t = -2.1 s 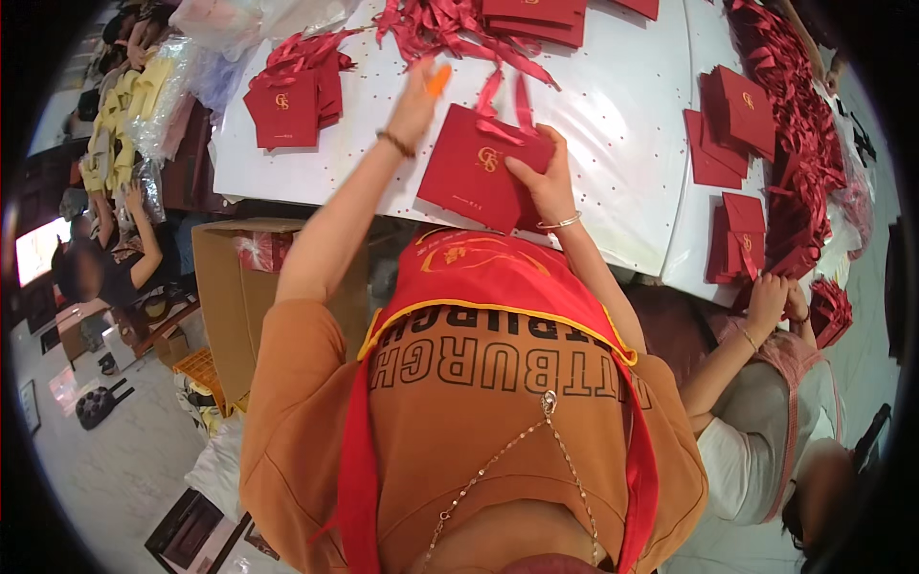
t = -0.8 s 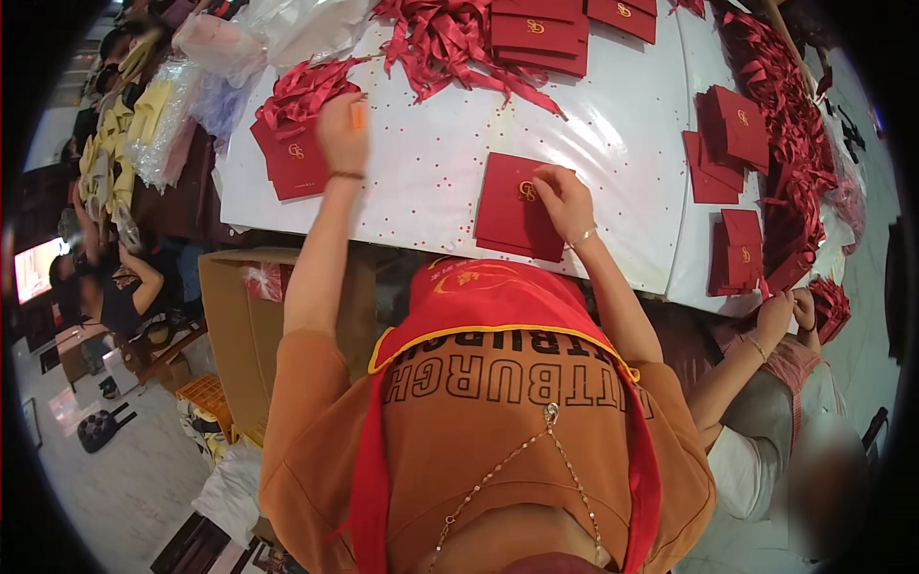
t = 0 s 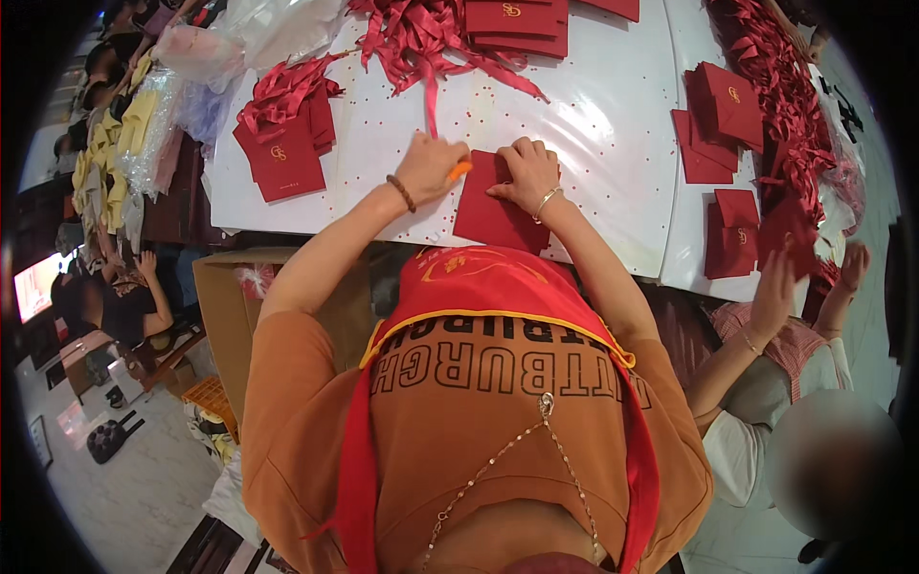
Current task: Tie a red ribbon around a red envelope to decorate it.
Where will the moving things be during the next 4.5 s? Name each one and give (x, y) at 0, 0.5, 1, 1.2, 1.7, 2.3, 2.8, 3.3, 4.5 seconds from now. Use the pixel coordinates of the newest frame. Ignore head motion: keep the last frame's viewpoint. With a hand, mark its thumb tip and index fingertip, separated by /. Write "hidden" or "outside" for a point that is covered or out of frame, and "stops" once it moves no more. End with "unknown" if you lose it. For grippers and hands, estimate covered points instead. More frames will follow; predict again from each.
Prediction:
red satin ribbon: (431, 109) (444, 212) (445, 208) (449, 199) (452, 186) (455, 182) (459, 176) (449, 204) (416, 184)
left hand: (466, 164)/(464, 155) (466, 178)/(470, 172) (473, 166)/(475, 161) (477, 185)/(481, 178) (476, 173)/(478, 169) (483, 175)/(484, 168) (486, 172)/(483, 168) (479, 180)/(474, 183) (377, 200)/(381, 181)
right hand: (494, 192)/(502, 154) (489, 186)/(496, 163) (494, 166)/(492, 159) (491, 179)/(490, 162) (489, 184)/(488, 159) (491, 184)/(489, 161) (490, 179)/(492, 159) (487, 196)/(497, 186) (500, 174)/(504, 163)

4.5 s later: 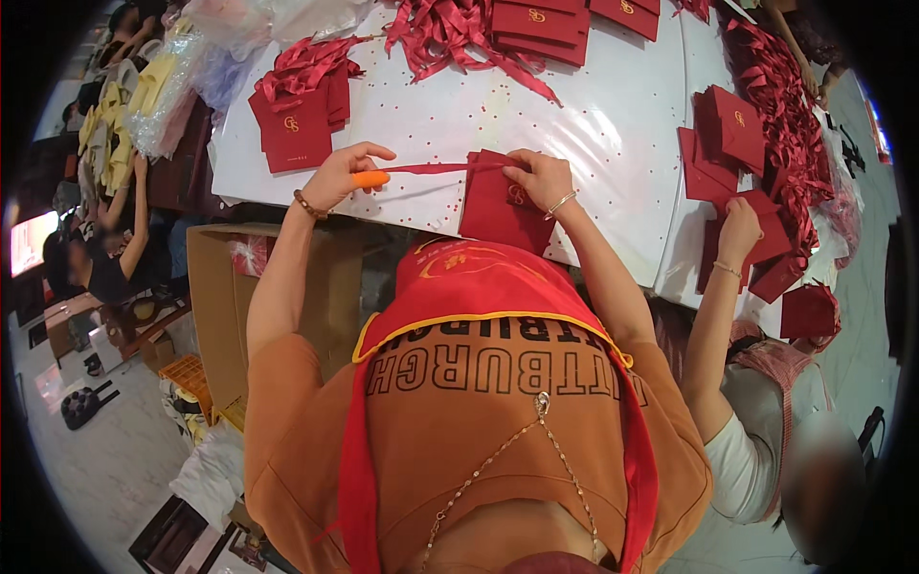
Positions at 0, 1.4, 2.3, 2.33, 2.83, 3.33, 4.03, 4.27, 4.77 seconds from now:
red paper gift bag with gold logo: (510, 202) (502, 200) (506, 201) (506, 200) (505, 201) (504, 201) (502, 199) (500, 198) (482, 197)
red satin ribbon: (425, 168) (477, 163) (451, 185) (451, 185) (450, 187) (475, 173) (479, 198) (476, 200) (506, 125)
left hand: (385, 178)/(391, 162) (504, 159)/(505, 151) (518, 175)/(519, 171) (518, 175)/(519, 170) (515, 177)/(519, 163) (520, 175)/(516, 170) (514, 158)/(507, 159) (512, 133)/(511, 139) (466, 87)/(485, 90)
right hand: (507, 170)/(511, 160) (521, 181)/(529, 165) (532, 186)/(535, 170) (531, 186)/(534, 170) (530, 186)/(535, 174) (529, 187)/(532, 174) (520, 188)/(523, 179) stops

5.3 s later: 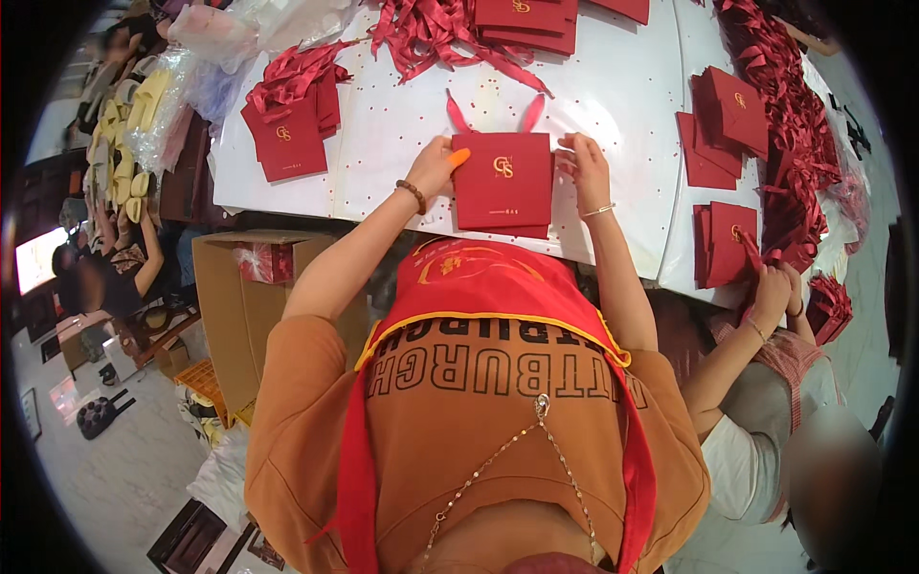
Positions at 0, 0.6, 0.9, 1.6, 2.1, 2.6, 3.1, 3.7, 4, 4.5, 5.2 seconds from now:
red paper gift bag with gold logo: (503, 179) (500, 189) (504, 192) (507, 197) (511, 200) (510, 200) (509, 200) (505, 205) stops
red satin ribbon: hidden (459, 71) (429, 109) (395, 119) (427, 152) (426, 153) (426, 151) (425, 154) (427, 146) (446, 181) (454, 177)
left hand: (466, 148)/(461, 145) (453, 82)/(453, 77) (416, 151)/(416, 146) (427, 151)/(427, 147) (478, 164)/(482, 158) (482, 160)/(480, 155) (484, 158)/(482, 155) (487, 167)/(486, 164) (485, 168)/(478, 161) (474, 172)/(482, 175) (455, 101)/(458, 92)
right hand: (571, 140)/(567, 135) (489, 178)/(490, 148) (487, 176)/(495, 146) (494, 170)/(506, 149) (498, 169)/(504, 153) (495, 172)/(499, 155) (498, 170)/(498, 155) (495, 175)/(494, 158) (488, 178)/(489, 161) (485, 190)/(492, 176) (500, 175)/(511, 166)

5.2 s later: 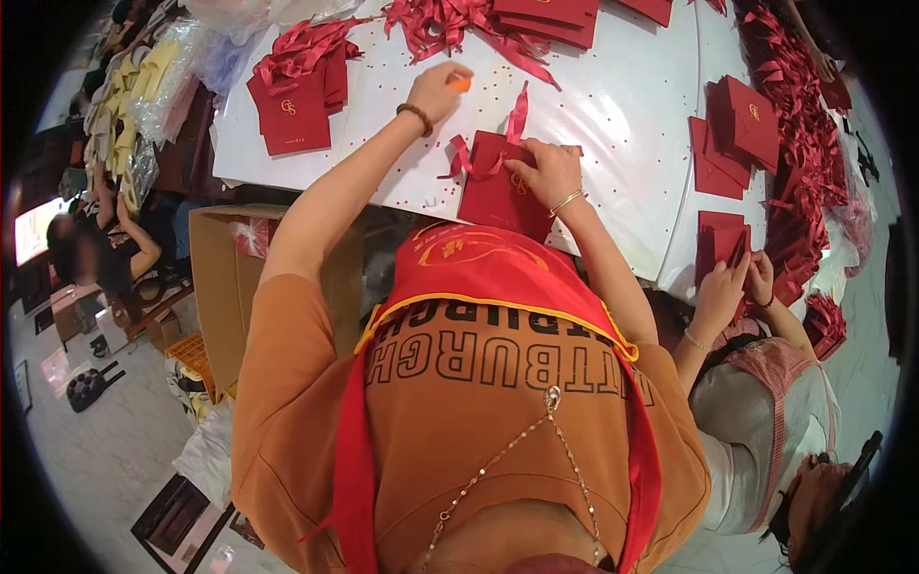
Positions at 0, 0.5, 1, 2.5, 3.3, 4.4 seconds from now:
red satin ribbon: (462, 159) (465, 153) (440, 126) (504, 176) (505, 181) (489, 171)
left hand: (471, 85)/(474, 76) (465, 126)/(469, 126) (402, 59)/(415, 51) (521, 162)/(524, 160) (521, 163)/(526, 158) (519, 160)/(524, 150)
right hand: (510, 162)/(522, 154) (503, 162)/(516, 153) (502, 163)/(511, 150) (531, 170)/(538, 156) stops

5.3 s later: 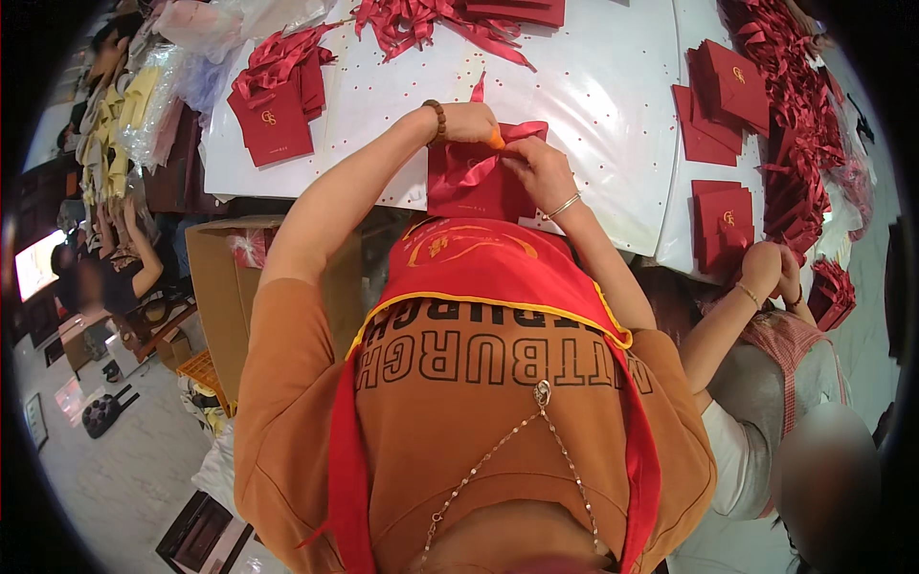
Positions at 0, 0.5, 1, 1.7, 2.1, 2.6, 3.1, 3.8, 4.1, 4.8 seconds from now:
red paper gift bag with gold logo: (484, 172) (484, 171) (482, 170) (468, 171) (456, 153) (344, 144) stops
red paper gift bag with gold logo: hidden hidden hidden hidden (501, 201) (492, 166) (494, 168) (491, 170) (490, 176) (496, 178)
red satin ribbon: (478, 92) (478, 92) (478, 92) (517, 123) (514, 111) (395, 92) stops
red satin ribbon: (465, 178) (481, 163) (478, 161) (464, 96) (459, 85) (346, 107) stops
red satin ribbon: hidden hidden hidden hidden hidden hidden (486, 39) (401, 150) (433, 190) (424, 218)
left hand: (497, 142)/(493, 147) (497, 99)/(499, 104) (494, 103)/(495, 102) (466, 59)/(465, 77) (438, 135)/(435, 111) (424, 83)/(433, 65) (513, 81)/(513, 77) (382, 87)/(404, 83) (456, 136)/(457, 128) (473, 141)/(473, 138)
right hand: (508, 161)/(507, 147) (512, 161)/(512, 150) (512, 161)/(512, 151) (489, 171)/(507, 135) (494, 147)/(515, 118) (504, 145)/(506, 129) (531, 156)/(531, 147) (488, 149)/(495, 125) (483, 155)/(491, 133) (490, 148)/(487, 134)

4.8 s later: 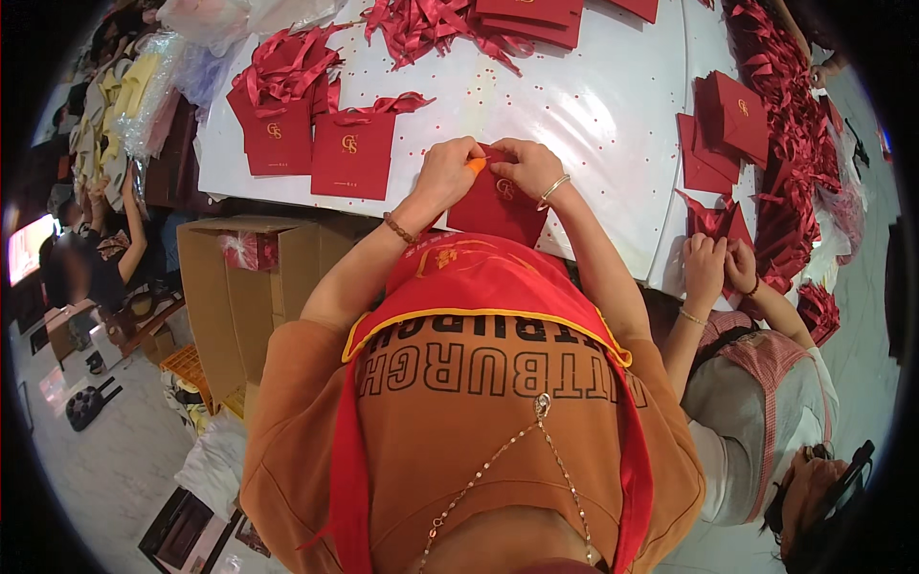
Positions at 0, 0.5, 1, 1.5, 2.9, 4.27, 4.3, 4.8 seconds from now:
red satin ribbon: (425, 234) (428, 231) (430, 227) (432, 223) (446, 162) (457, 178) stops
left hand: (479, 158)/(478, 155) (478, 160)/(478, 156) (488, 162)/(494, 150) (481, 157)/(469, 156) (385, 182)/(401, 152) (519, 167)/(517, 163) stops
right hand: (494, 167)/(492, 151) (493, 167)/(491, 152) (494, 168)/(496, 151) (488, 179)/(496, 173) (517, 154)/(526, 140) (535, 176)/(539, 166) stops

